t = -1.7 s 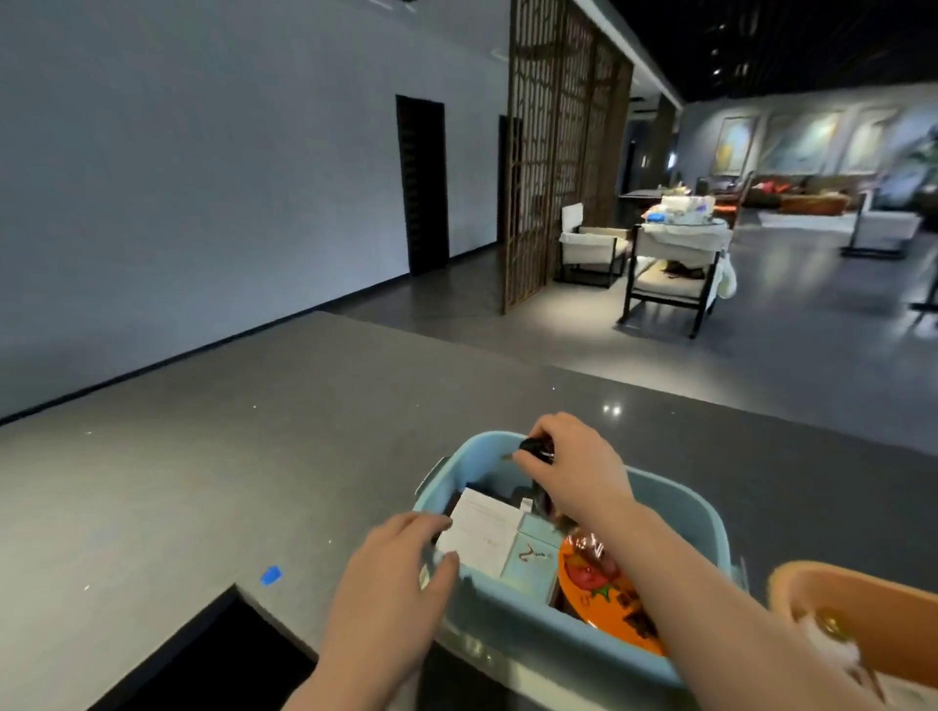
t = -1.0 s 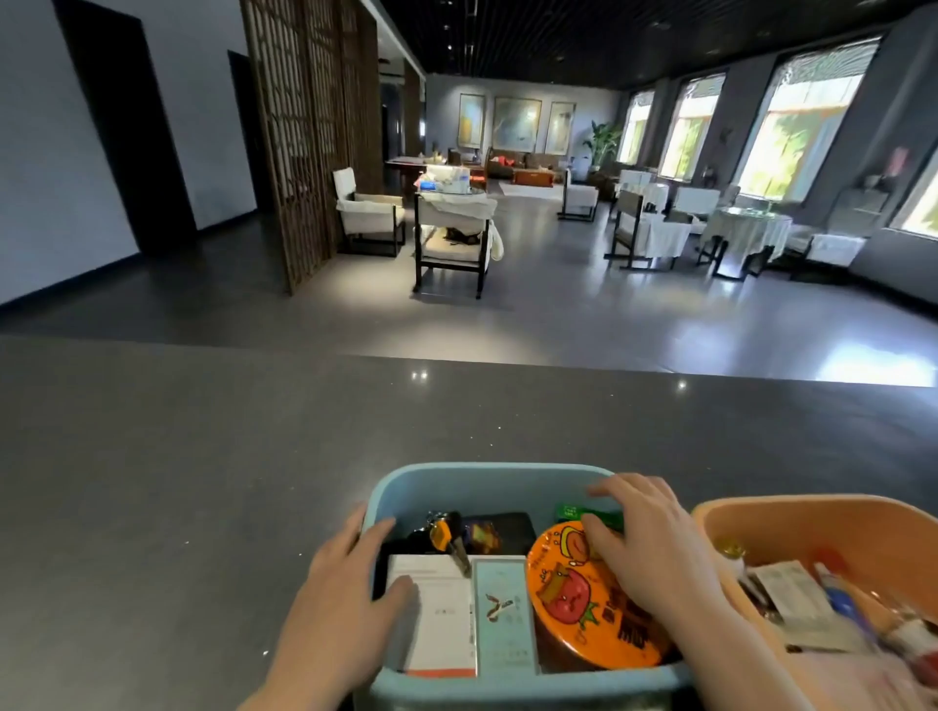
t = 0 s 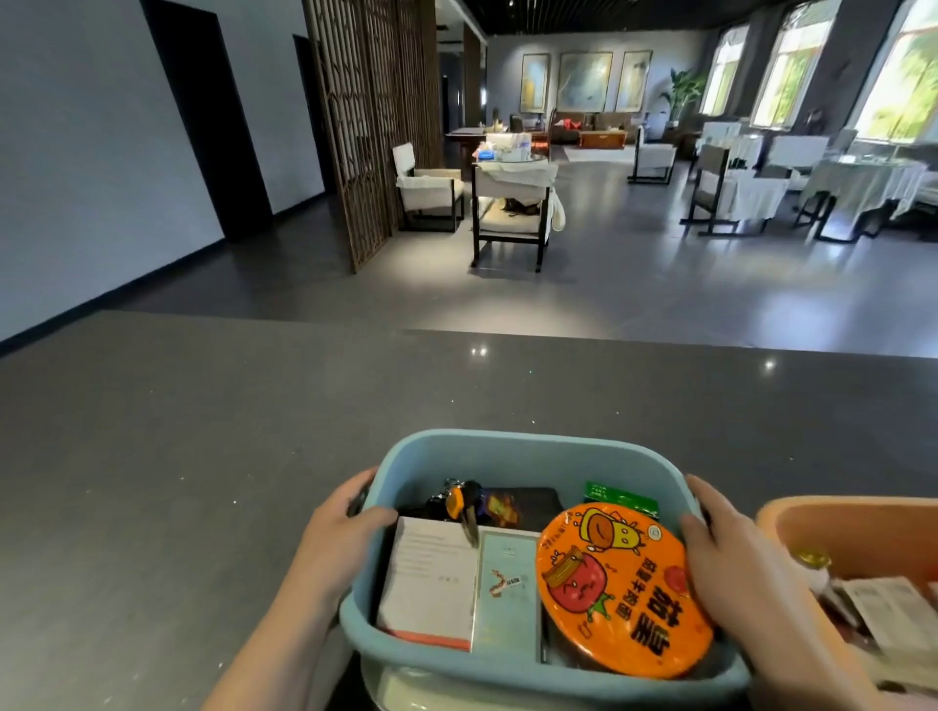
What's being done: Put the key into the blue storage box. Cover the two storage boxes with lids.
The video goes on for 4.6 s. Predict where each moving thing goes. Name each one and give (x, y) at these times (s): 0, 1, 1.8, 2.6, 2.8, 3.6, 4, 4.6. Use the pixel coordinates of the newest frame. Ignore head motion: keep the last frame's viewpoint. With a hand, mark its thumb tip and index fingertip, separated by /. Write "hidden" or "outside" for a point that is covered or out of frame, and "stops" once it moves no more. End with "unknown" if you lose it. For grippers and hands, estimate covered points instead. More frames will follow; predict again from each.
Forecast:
blue storage box: (539, 575) (121, 485) (73, 483) stops
cream lid with blue handle: (432, 692) (432, 692) (432, 692) (501, 481) (378, 376) (129, 360) (190, 425) (183, 455)
left hand: (398, 517)/(401, 474) (81, 476)/(93, 442) (305, 551)/(318, 506) (417, 437)/(399, 407) (282, 333)/(257, 292) outside (50, 462)/(61, 426) (277, 432)/(284, 397)
right hand: (686, 505)/(673, 470) (338, 420)/(333, 407) (512, 543)/(518, 507) (612, 463)/(673, 443) (513, 362)/(547, 340) (334, 301)/(319, 324) (313, 431)/(310, 391) (314, 462)/(330, 419)

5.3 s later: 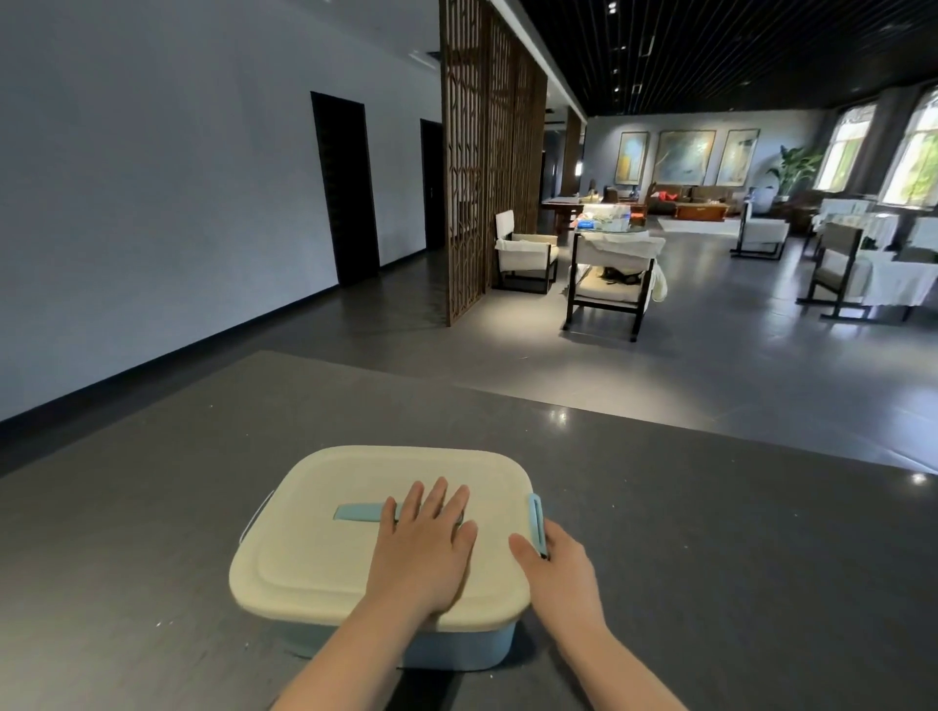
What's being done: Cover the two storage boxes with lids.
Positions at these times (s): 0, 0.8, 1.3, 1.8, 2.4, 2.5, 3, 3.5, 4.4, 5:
cream lid with blue handle: (387, 531) (388, 532) (397, 535) (414, 533) (413, 532) (412, 535) (447, 532) stops
left hand: (467, 515)/(464, 475) (458, 514)/(458, 479) (388, 506)/(386, 468) (295, 522)/(267, 519) (279, 525)/(256, 500) (277, 525)/(256, 500) (404, 533)/(413, 505) outside outside outside/(761, 615)
right hand: (517, 533)/(524, 519) (500, 533)/(527, 521) (485, 547)/(489, 488) (329, 544)/(328, 497) (329, 542)/(326, 496) (329, 543)/(326, 497) (429, 569)/(446, 508) outside outside outside

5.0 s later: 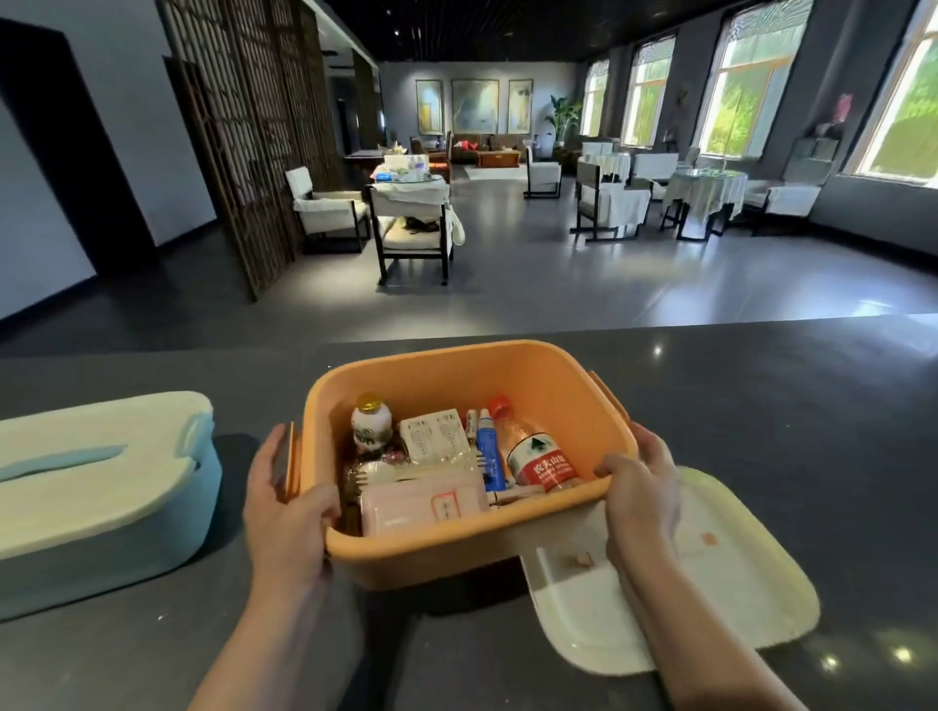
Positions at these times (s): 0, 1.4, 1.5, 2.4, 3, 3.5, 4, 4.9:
orange storage box: (462, 462) (449, 488) stops
cream lid with orange handle: (674, 575) (657, 572) (653, 566) (583, 356) (429, 416) (423, 463) (412, 467) (449, 465)
left hand: (334, 504)/(287, 425) (598, 566)/(605, 529) (599, 582)/(575, 530) (467, 358)/(434, 329) (299, 423)/(287, 395) (433, 433)/(427, 392) (482, 434)/(479, 397) (319, 454)/(307, 459)
right hand: (608, 462)/(628, 421) (733, 526)/(770, 497) (744, 528)/(785, 501) (754, 321)/(733, 293) (531, 404)/(531, 361) (529, 448)/(555, 417) (525, 442)/(531, 440) (374, 449)/(372, 412)

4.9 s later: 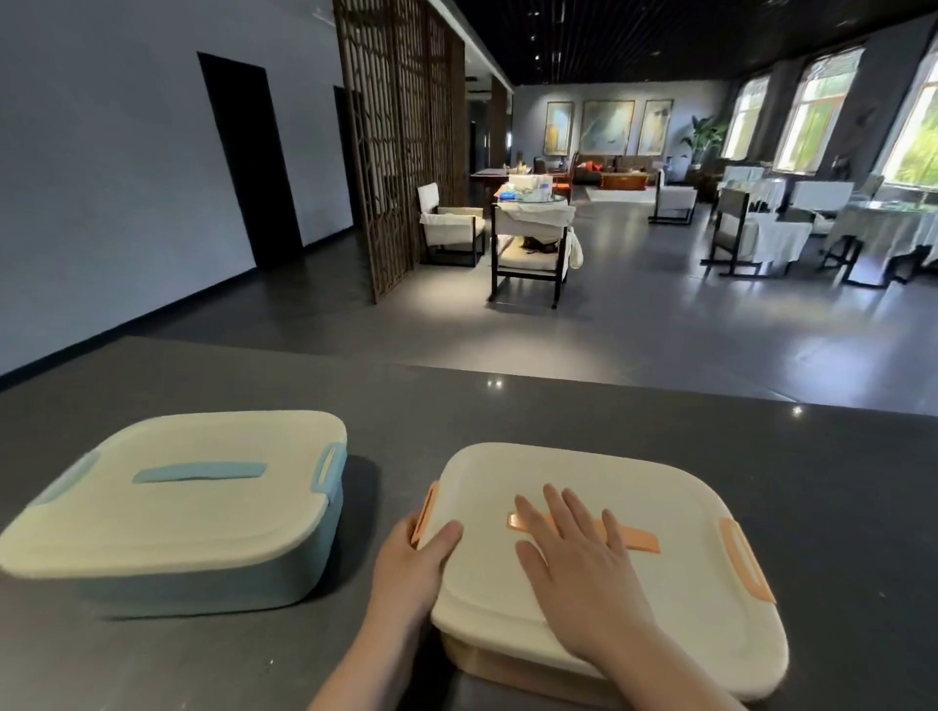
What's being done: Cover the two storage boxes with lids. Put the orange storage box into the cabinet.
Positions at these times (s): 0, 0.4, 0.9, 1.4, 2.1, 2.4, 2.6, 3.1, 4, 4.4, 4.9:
orange storage box: (542, 676) (542, 676) (577, 679) (579, 680) outside outside hidden hidden hidden hidden hidden
cream lid with orange handle: (594, 557) (594, 556) (590, 552) (582, 552) outside hidden hidden hidden hidden hidden hidden
left hand: (456, 522)/(438, 518) (458, 520)/(446, 494) (462, 496)/(439, 493) (472, 501)/(435, 475) (772, 622)/(761, 579) outside unknown
right hand: (522, 535)/(519, 484) (523, 536)/(520, 485) (635, 526)/(628, 492) (705, 537)/(725, 506) outside unknown

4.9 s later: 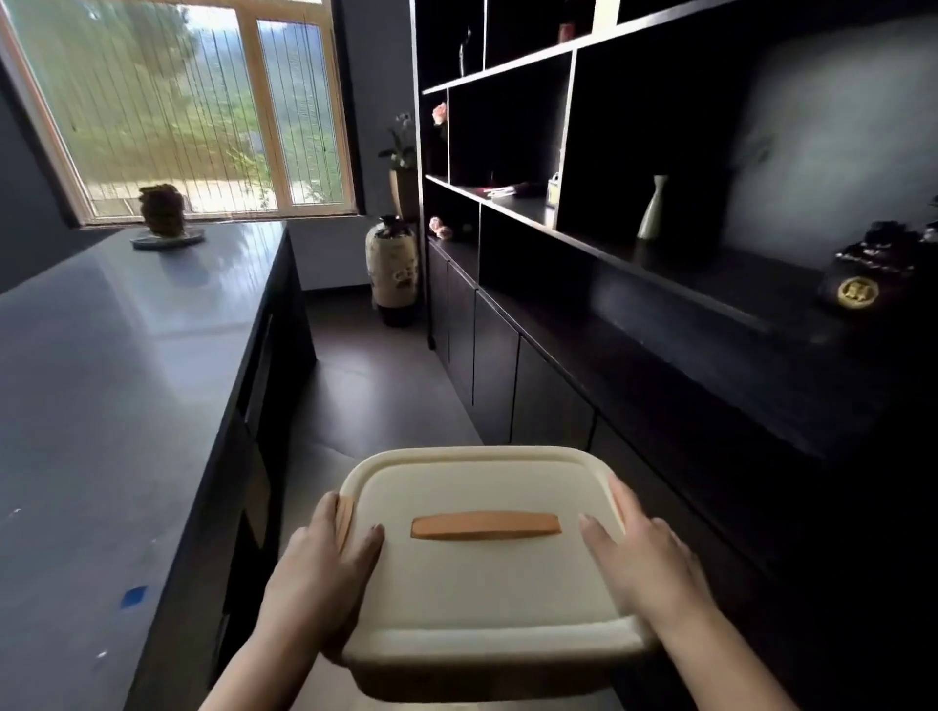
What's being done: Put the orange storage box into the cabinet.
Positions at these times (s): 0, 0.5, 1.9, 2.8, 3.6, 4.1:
orange storage box: (484, 680) (469, 445) (494, 297) (498, 279) (497, 271) hidden
cream lid with orange handle: (487, 547) (469, 376) (510, 274) (518, 266) (519, 264) hidden
left hand: (378, 519)/(330, 481) (401, 366)/(376, 351) (491, 268)/(483, 259) (508, 269)/(510, 268) (525, 281)/(537, 279) (559, 350)/(580, 351)
right hand: (585, 503)/(614, 458) (527, 360)/(545, 340) (544, 276)/(562, 275) (528, 278)/(540, 280) (526, 285)/(543, 285) (522, 367)/(544, 373)

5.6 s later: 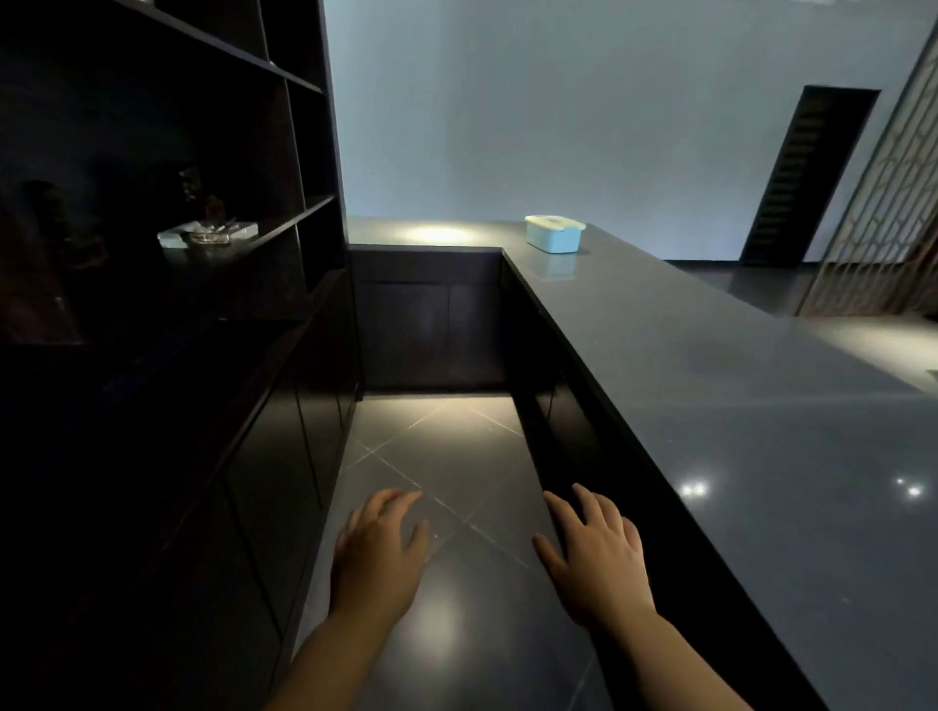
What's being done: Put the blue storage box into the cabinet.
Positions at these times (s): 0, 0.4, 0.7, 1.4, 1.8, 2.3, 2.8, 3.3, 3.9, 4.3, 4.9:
cream lid with blue handle: (555, 223) (555, 223) (555, 223) (555, 223) (555, 223) (555, 223) (555, 223) (553, 225) (556, 230) (563, 237) (542, 263)
left hand: (422, 519)/(418, 487) (422, 397)/(419, 381) (419, 336)/(419, 324) (445, 277)/(444, 271) (445, 257)/(446, 254) (485, 239)/(487, 236) (517, 228)/(521, 224) (543, 217)/(547, 216) (549, 219)/(552, 218) (563, 225)/(572, 224) (561, 246)/(579, 248)
right hand: (532, 526)/(547, 478) (485, 395)/(497, 370) (469, 345)/(481, 328) (480, 283)/(486, 273) (477, 261)/(485, 253) (514, 244)/(523, 238) (543, 228)/(552, 223) (558, 226)/(571, 225) (570, 229)/(580, 228) (573, 231)/(582, 233) (532, 249)/(535, 254)

